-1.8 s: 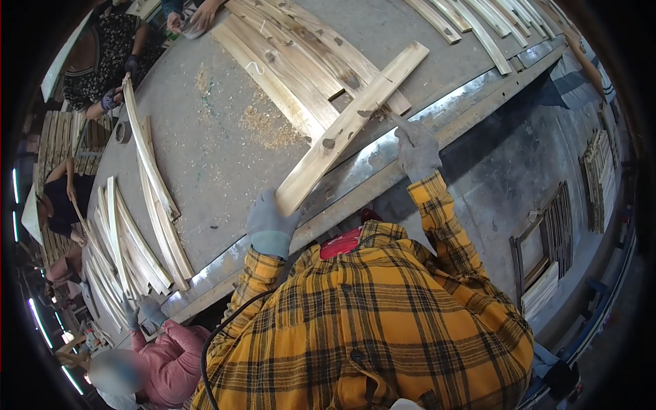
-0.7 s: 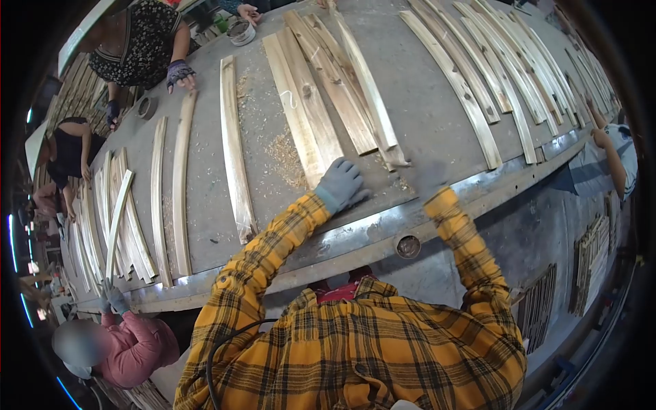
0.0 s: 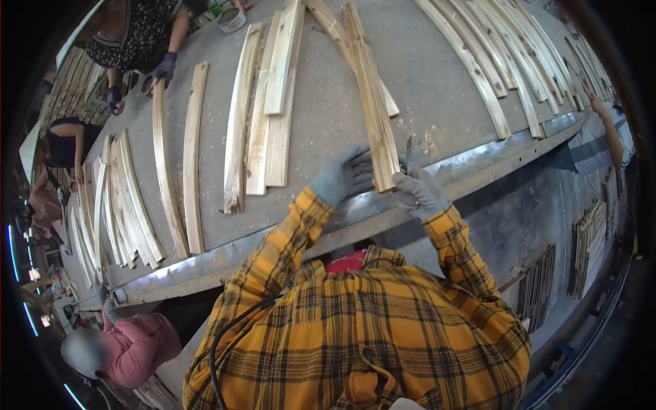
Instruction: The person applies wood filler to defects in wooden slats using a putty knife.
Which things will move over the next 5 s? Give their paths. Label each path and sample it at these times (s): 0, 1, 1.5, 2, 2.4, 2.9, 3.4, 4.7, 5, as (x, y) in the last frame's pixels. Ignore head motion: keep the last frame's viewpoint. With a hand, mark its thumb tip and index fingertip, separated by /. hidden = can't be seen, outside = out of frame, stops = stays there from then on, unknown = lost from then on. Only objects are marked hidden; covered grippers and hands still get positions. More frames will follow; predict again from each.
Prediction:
putty knife: (408, 152) (389, 163) (389, 167) (463, 123) (504, 99) (461, 125) (375, 177) hidden hidden
brownish wooden slat: (369, 97) (380, 108) (385, 121) (420, 106) (453, 64) (442, 34) stops
knotted wooden slat: (341, 46) (341, 46) (341, 46) (341, 46) (341, 46) (373, 30) (333, 106) (347, 113) (347, 113)
left hand: (355, 149)/(368, 149) (359, 191)/(349, 153) (372, 202)/(357, 173) (428, 225)/(416, 182) (382, 202)/(376, 178) (370, 186)/(367, 174) (350, 182)/(358, 188) outside outside/(363, 2)
right hand: (396, 175)/(386, 156) (376, 178)/(377, 169) (377, 175)/(381, 180) (434, 161)/(423, 156) (488, 110)/(489, 107) (395, 106)/(410, 87) (371, 196)/(386, 178) (436, 3)/(422, 12) (454, 19)/(434, 23)

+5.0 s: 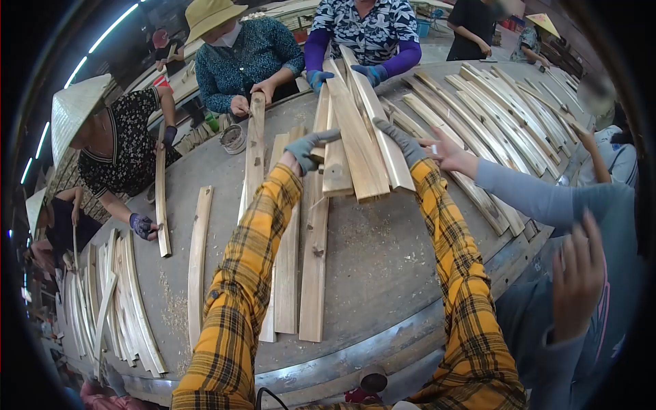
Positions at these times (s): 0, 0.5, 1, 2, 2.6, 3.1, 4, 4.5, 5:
putty knife: hidden hidden hidden hidden hidden hidden hidden (328, 237) (295, 265)
knotted wooden slat: (315, 256) (315, 256) (315, 256) (315, 256) (315, 256) (315, 256) (315, 256) (321, 231) (261, 257)
pale wooden slat with a knot: (288, 261) (288, 261) (288, 261) (288, 261) (288, 261) (288, 261) (288, 261) (288, 261) (257, 252)
bundle of wooden slats: (355, 133) (327, 192) (324, 282) (508, 271) (508, 271) (508, 271) hidden hidden hidden
batch of chalk-marked wooden slats: (268, 313) (268, 313) (268, 313) (268, 313) (268, 313) (268, 313) (271, 243) (272, 242) (210, 267)
left hand: (332, 130)/(333, 137) (313, 230)/(310, 210) (322, 276)/(332, 266) (323, 398)/(341, 366) outside outside (303, 275)/(299, 260) (280, 273)/(269, 259) (231, 279)/(212, 268)
right hand: (433, 132)/(413, 142) (296, 230)/(269, 193) (308, 303)/(308, 264) (466, 364)/(445, 347) outside/(362, 407) outside (355, 261)/(372, 245) (326, 263)/(348, 240) (295, 292)/(315, 266)

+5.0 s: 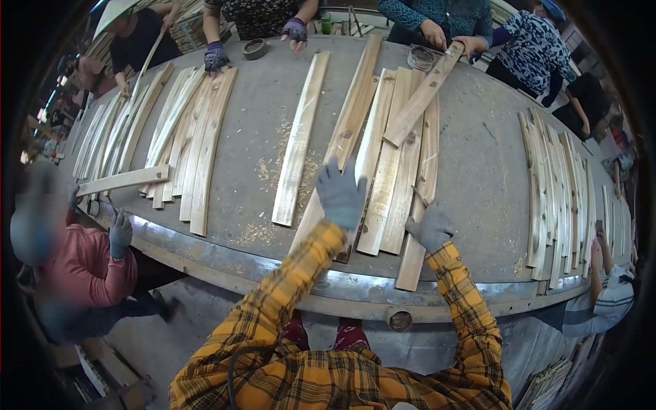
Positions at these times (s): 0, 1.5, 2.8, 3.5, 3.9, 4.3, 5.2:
putty knife: (421, 198) (286, 164) (144, 142) (52, 213) (31, 222) (380, 407) (331, 300)
knotted wooden slat: (426, 179) (236, 144) hidden hidden hidden hidden (70, 232)
pale wooden slat with a knot: (408, 169) (277, 143) (198, 179) stops
batch of chalk-marked wooden slats: (364, 159) (226, 153) (239, 150) stops
left hand: (365, 180)/(352, 159) (207, 208)/(191, 191) (112, 279)/(130, 257) (85, 371)/(95, 350) unknown
right hand: (411, 221)/(435, 208) (276, 187)/(303, 174) (126, 186)/(163, 137) (68, 251)/(79, 190) (56, 259)/(53, 183) outside/(364, 373) (339, 330)/(341, 309)

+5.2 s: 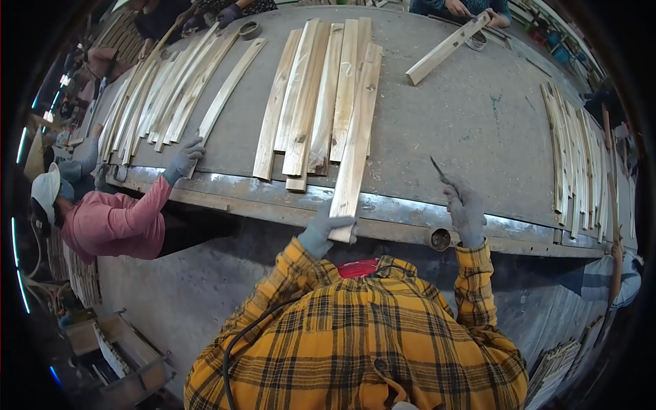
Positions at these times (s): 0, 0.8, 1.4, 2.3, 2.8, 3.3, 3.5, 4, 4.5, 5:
putty knife: (441, 173) (472, 178) (430, 195) (421, 236) (433, 189) (429, 183) (424, 187) (433, 184) (414, 191) (424, 200)
knotted wooden slat: (359, 138) (428, 179) (452, 195) (447, 190) (452, 185) (451, 183) (448, 182) (446, 184) (440, 183) (427, 177)
left hand: (354, 221)/(352, 209) (337, 236)/(344, 206) (367, 243)/(370, 212) (372, 218)/(384, 189) (370, 217)/(381, 187) (367, 214)/(378, 185) (366, 214)/(376, 185) (364, 214)/(376, 185) (365, 212)/(372, 185) (356, 199)/(351, 172)
right hand: (450, 188)/(446, 178) (475, 188)/(475, 179) (439, 211)/(435, 196) (428, 243)/(429, 239) (439, 210)/(441, 195) (439, 207)/(439, 189) (434, 211)/(434, 193) (436, 206)/(436, 191) (426, 209)/(426, 193) (424, 217)/(429, 205)

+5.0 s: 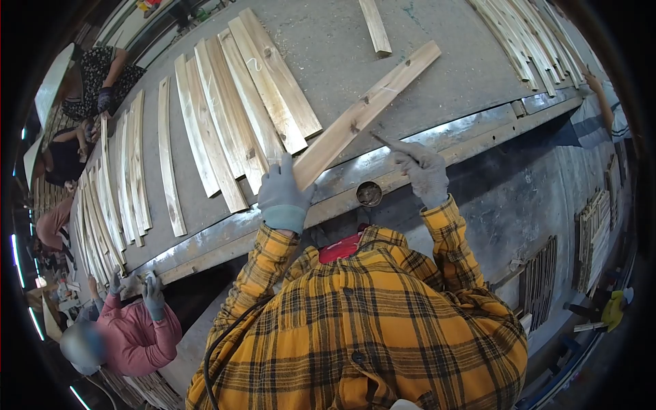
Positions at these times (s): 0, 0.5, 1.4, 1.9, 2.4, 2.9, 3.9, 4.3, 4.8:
putty knife: (382, 141) (402, 130) (385, 115) (403, 131) (355, 109) (315, 94) (289, 127) (285, 131) (330, 143)
knotted wooden slat: (361, 113) (370, 116) (379, 113) (409, 106) (451, 32) stops
pale wooden slat with a knot: (281, 72) (281, 72) (281, 72) (281, 72) (281, 72) (231, 74) (177, 213) (183, 206) (222, 174)
batch of chalk-marked wooden slats: (231, 115) (231, 115) (231, 115) (231, 115) (215, 102) (212, 112) (221, 121) stops
left hand: (316, 184)/(294, 160) (312, 190)/(301, 174) (315, 190)/(309, 166) (382, 177)/(372, 166) (302, 106)/(292, 103) (273, 128)/(271, 130) (248, 235)/(260, 216) (246, 233)/(256, 212) (254, 226)/(234, 205)
right hand: (394, 159)/(390, 143) (409, 143)/(407, 138) (406, 136)/(399, 122) (397, 145)/(393, 147) (421, 63)/(427, 59) (305, 118)/(318, 117) (310, 137)/(297, 127) (308, 140)/(294, 130) (328, 145)/(323, 130)

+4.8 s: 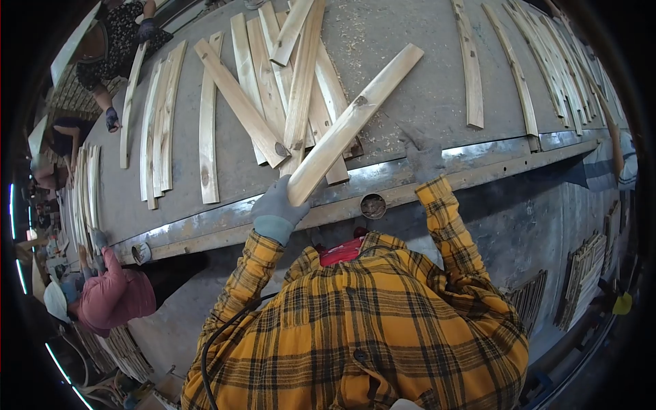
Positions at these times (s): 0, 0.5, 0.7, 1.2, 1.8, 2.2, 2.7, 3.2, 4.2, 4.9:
putty knife: (404, 135) (372, 108) (376, 100) (351, 120) (406, 180) (394, 219) (354, 219) (348, 225) (328, 128) (327, 122)
pale wooden slat with a knot: (351, 121) (352, 121) (351, 121) (348, 120) (388, 87) (395, 83) (348, 92) (321, 110) (303, 147) (305, 144)
left hand: (309, 204)/(287, 177) (306, 207)/(285, 174) (304, 208)/(284, 173) (301, 207)/(281, 172) (354, 160)/(336, 127) (376, 151)/(373, 107) (299, 165)/(305, 126) (259, 200)/(264, 162) (237, 238)/(227, 194) (237, 238)/(226, 191)
right hand: (402, 137)/(400, 121) (385, 123)/(376, 105) (386, 118)/(376, 102) (377, 127)/(366, 113) (421, 189)/(427, 188) (398, 222)/(399, 228) (363, 227)/(367, 225) (362, 228)/(365, 229) (344, 142)/(338, 124) (348, 138)/(338, 122)

